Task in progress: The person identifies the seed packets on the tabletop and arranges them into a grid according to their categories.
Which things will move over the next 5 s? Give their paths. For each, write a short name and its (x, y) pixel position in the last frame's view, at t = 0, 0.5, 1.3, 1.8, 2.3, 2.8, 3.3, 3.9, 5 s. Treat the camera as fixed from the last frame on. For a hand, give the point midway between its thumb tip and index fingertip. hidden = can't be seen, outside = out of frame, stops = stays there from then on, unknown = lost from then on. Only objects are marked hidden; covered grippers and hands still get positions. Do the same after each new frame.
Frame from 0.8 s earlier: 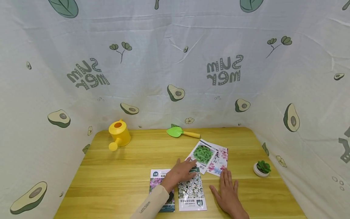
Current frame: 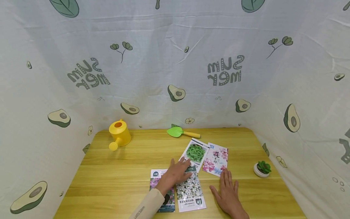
green leafy vegetable seed packet: (194, 155) (189, 154) (183, 153) (179, 153) (173, 152) (168, 152) (166, 153) stops
left hand: (198, 169) (194, 169) (190, 170) (188, 170) (182, 169) (178, 169) (175, 170) (174, 171) (197, 189)

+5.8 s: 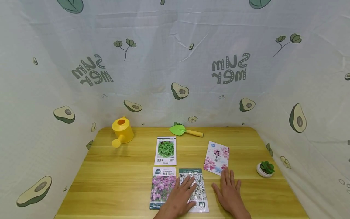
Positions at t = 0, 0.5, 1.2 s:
white seed packet with pink blossoms: (217, 158) (213, 156) (207, 154)
left hand: (204, 195) (200, 189) (172, 170)
right hand: (225, 178) (223, 176) (217, 172)

